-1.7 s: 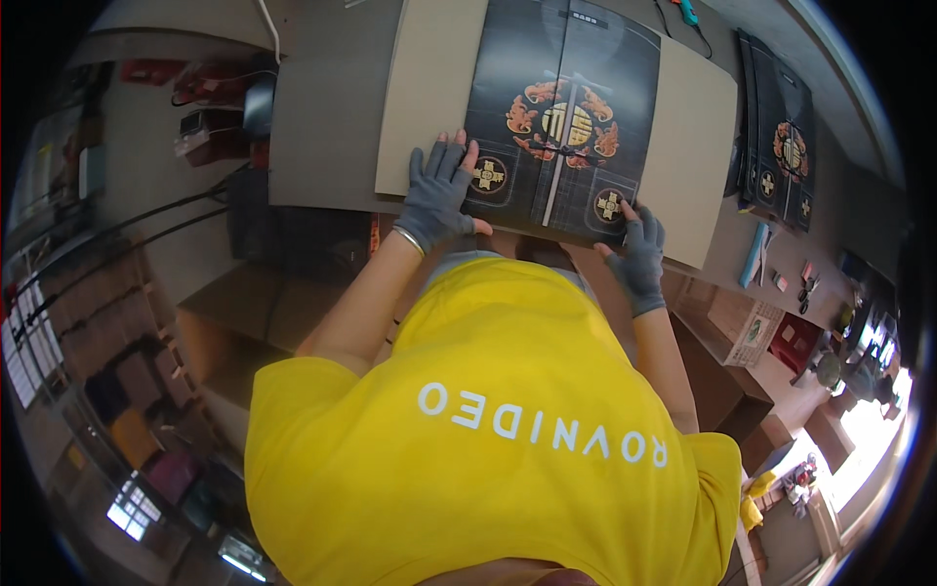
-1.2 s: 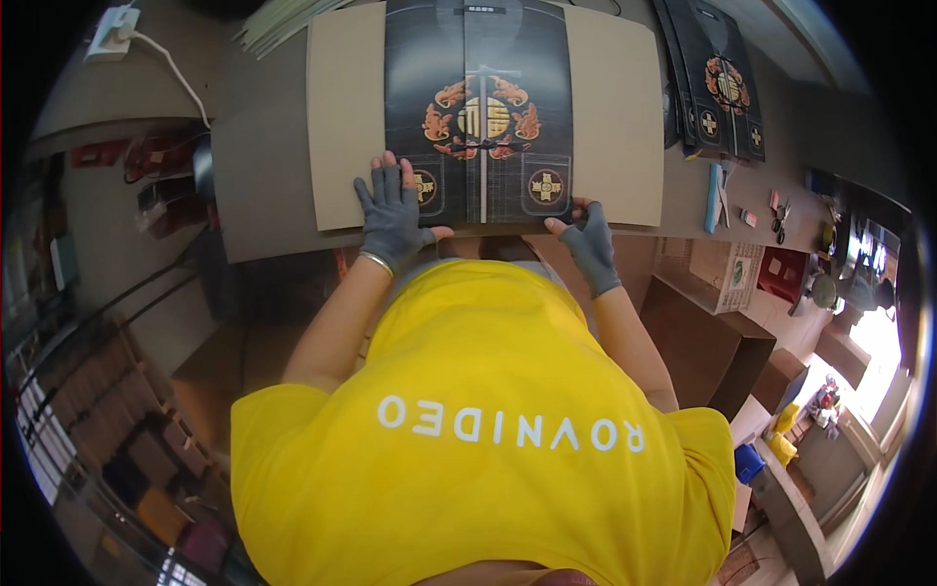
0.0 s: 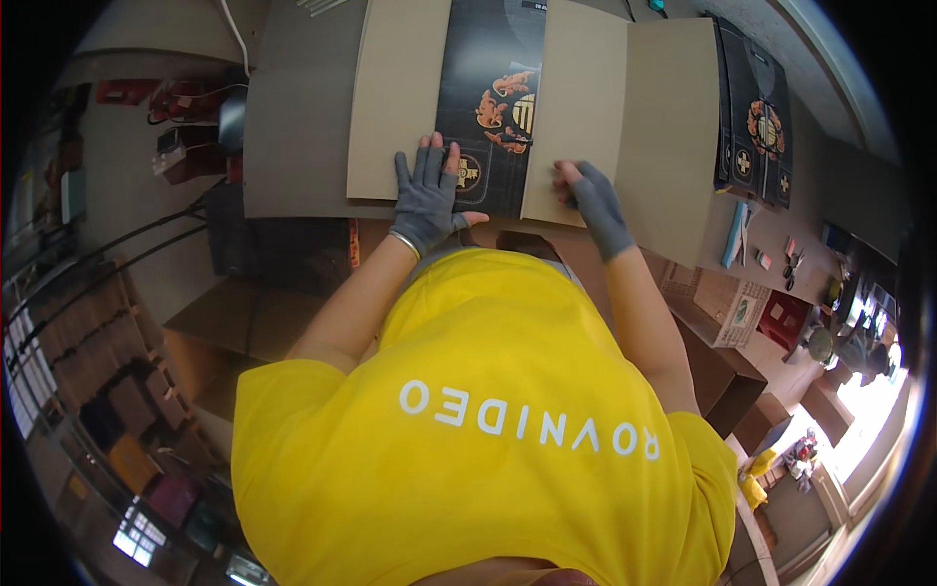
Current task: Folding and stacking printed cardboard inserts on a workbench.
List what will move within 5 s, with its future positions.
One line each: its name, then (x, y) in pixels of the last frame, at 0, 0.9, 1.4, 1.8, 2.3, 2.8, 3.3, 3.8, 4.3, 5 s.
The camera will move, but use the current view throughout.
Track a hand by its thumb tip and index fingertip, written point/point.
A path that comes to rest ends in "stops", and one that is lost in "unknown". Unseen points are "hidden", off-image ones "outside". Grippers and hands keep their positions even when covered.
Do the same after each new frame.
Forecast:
black printed cardboard insert with tan back: (564, 110) (555, 119) (541, 96) (527, 101) (518, 85) (495, 96) (533, 105) stops
right hand: (566, 158)/(556, 173) (521, 166)/(536, 170) (391, 147)/(376, 122) outside (410, 226)/(368, 207) (486, 109)/(486, 48) (546, 155)/(561, 94) (522, 147)/(534, 100) (523, 147)/(537, 95) outside

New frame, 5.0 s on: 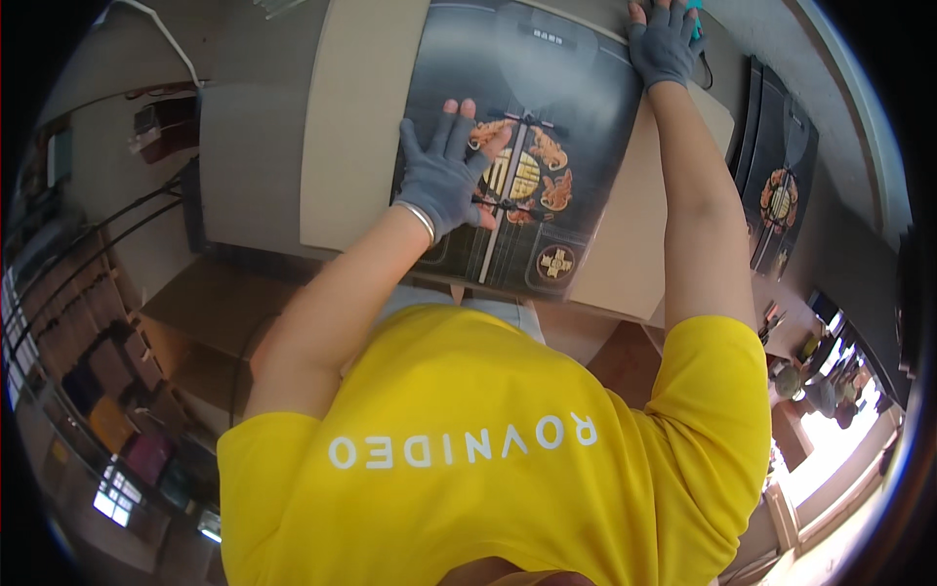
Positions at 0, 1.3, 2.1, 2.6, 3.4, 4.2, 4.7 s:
black printed cardboard insert with tan back: (518, 154) (778, 184) stops
black printed cardboard insert with tan back: (359, 125) (359, 125) (527, 146) (525, 149) (571, 210) (560, 193) (552, 202)
left hand: (490, 226)/(504, 130) (360, 134)/(306, 99) (360, 143)/(297, 119) (335, 124)/(304, 103) (438, 157)/(427, 92) (481, 198)/(516, 99) unknown
right hand: (631, 10)/outside (788, 273)/(791, 266) (661, 234)/(686, 220) (688, 232)/(702, 225) (704, 267)/(712, 228) (720, 239)/(726, 202) (726, 225)/(723, 193)

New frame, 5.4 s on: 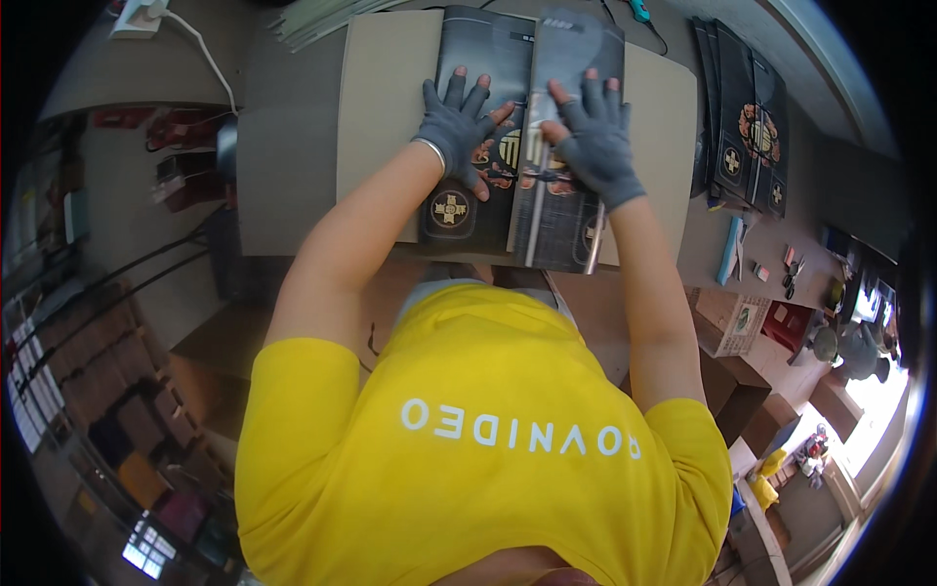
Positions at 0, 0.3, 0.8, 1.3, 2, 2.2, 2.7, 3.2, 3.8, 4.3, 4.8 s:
black printed cardboard insert with tan back: (527, 146) (517, 143) (515, 144) (519, 135) (516, 130) (517, 129) (519, 130) (525, 127) (531, 135) (518, 124) (504, 137)
left hand: (479, 197)/(510, 103) (480, 195)/(496, 93) (481, 195)/(498, 97) (520, 161)/(502, 96) (521, 163)/(519, 84) unknown
right hand: (542, 125)/(554, 81) (524, 134)/(533, 89) (518, 138)/(527, 93) (521, 140)/(527, 96) (521, 144)/(527, 95) (521, 145)/(528, 98) (520, 140)/(531, 93) (563, 60)/(597, 29) (542, 304)/(544, 261) (526, 113)/(531, 81) (528, 117)/(531, 85)

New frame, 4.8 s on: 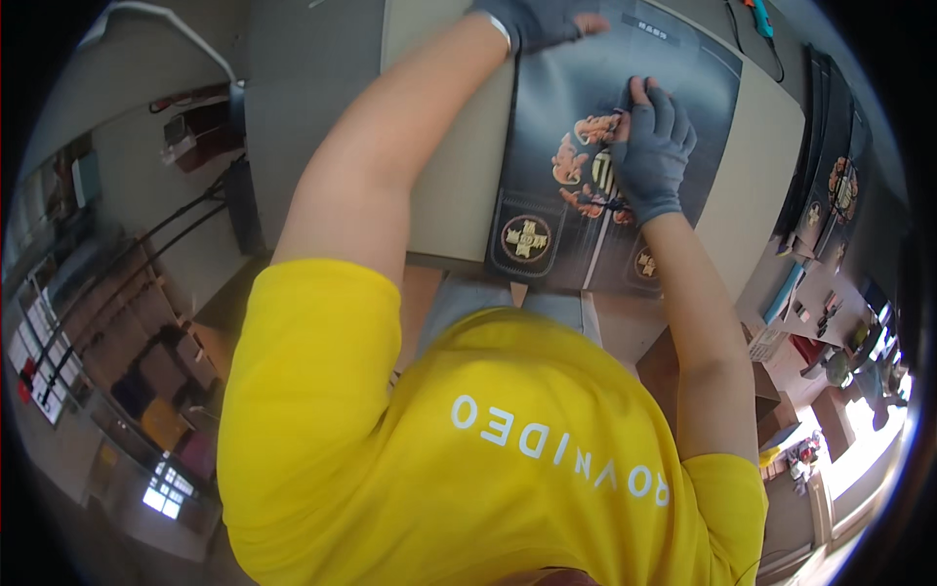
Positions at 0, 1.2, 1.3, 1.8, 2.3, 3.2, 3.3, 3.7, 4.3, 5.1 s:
black printed cardboard insert with tan back: (605, 158) (816, 185) (838, 188) (843, 193) stops
black printed cardboard insert with tan back: (457, 190) (457, 190) (457, 190) (605, 131) (633, 151) (619, 142) (614, 143) (656, 170) (661, 174) (647, 181)
left hand: (578, 18)/outside (421, 127)/(354, 97) (408, 128)/(340, 105) (419, 132)/(350, 107) (436, 123)/(362, 98) (400, 134)/(376, 126) (401, 115)/(387, 108) (474, 146)/(431, 48) (598, 131)/(597, 90) (552, 190)/(601, 92)
right hand: (622, 116)/(634, 80) (831, 270)/(834, 255) (850, 267)/(852, 254) (731, 221)/(760, 209) (782, 226)/(771, 215) (780, 220)/(769, 215) (769, 218)/(760, 212) (783, 243)/(781, 223) (789, 248)/(783, 161) (783, 213)/(771, 133)

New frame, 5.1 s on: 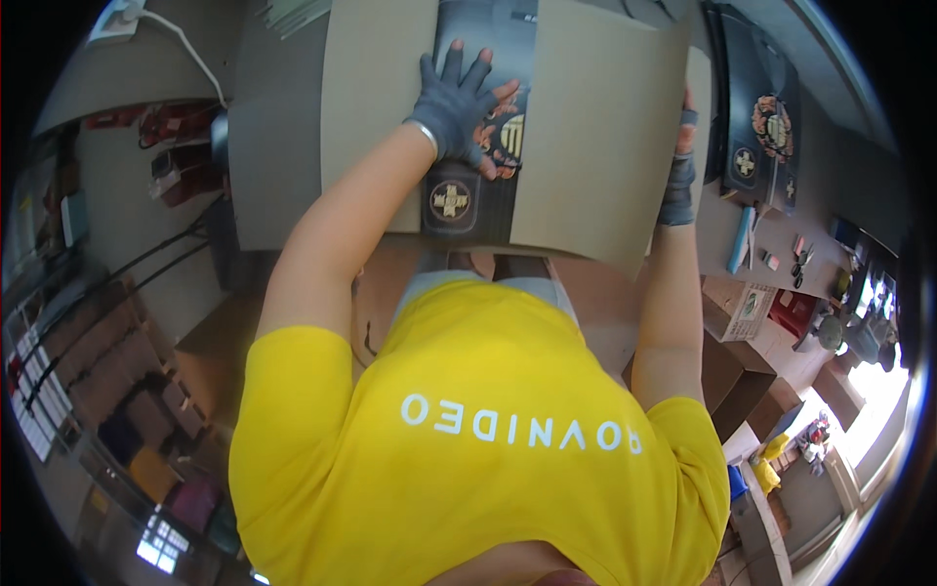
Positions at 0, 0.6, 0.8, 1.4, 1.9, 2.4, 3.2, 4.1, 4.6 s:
black printed cardboard insert with tan back: (556, 135) (534, 130) (529, 130) (528, 131) (527, 135) (528, 135) (528, 138) (519, 148) (533, 143)
left hand: (485, 172)/(515, 80) (490, 176)/(513, 81) (491, 177)/(503, 72) (522, 124)/(505, 68) (528, 113)/(521, 40) (532, 110)/(526, 41) (534, 111)/(511, 34) (527, 115)/(526, 43) (532, 108)/(529, 43)
right hand: (692, 129)/(672, 77) (547, 115)/(583, 57) (534, 121)/(565, 66) (535, 125)/(553, 70) unknown

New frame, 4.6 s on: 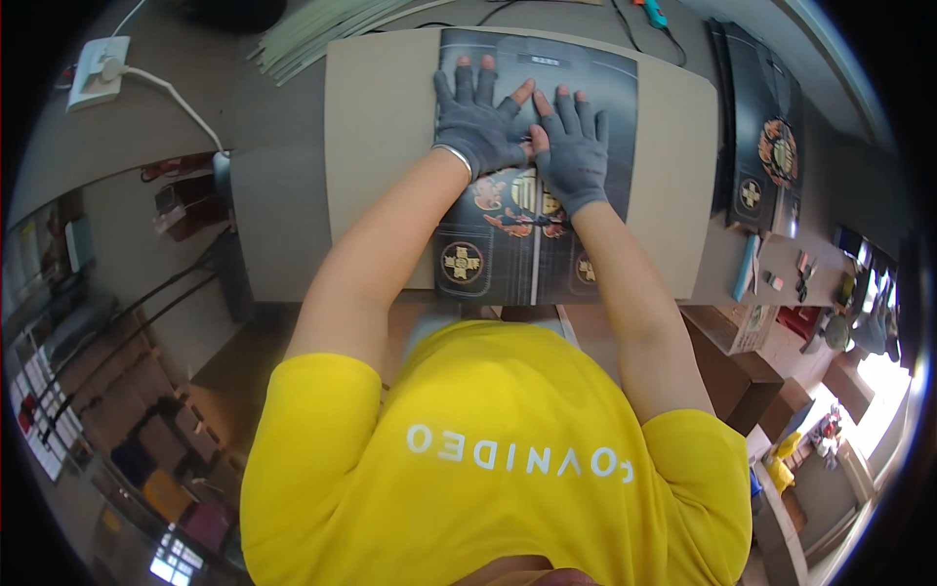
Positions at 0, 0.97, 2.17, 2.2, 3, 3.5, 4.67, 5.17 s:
black printed cardboard insert with tan back: (536, 179) (533, 182) (564, 185) (565, 184) (556, 184) (556, 185) (550, 182) (579, 146)
left hand: (534, 149)/(527, 79) (514, 310)/(514, 256) (510, 290)/(496, 234) (511, 291)/(496, 235) unknown
right hand: (529, 127)/(537, 96) (533, 140)/(537, 107) (585, 220)/(585, 209) (563, 209)/(562, 204) (521, 224)/(535, 226) (522, 227)/(537, 228) (405, 24)/outside (422, 288)/(371, 274)

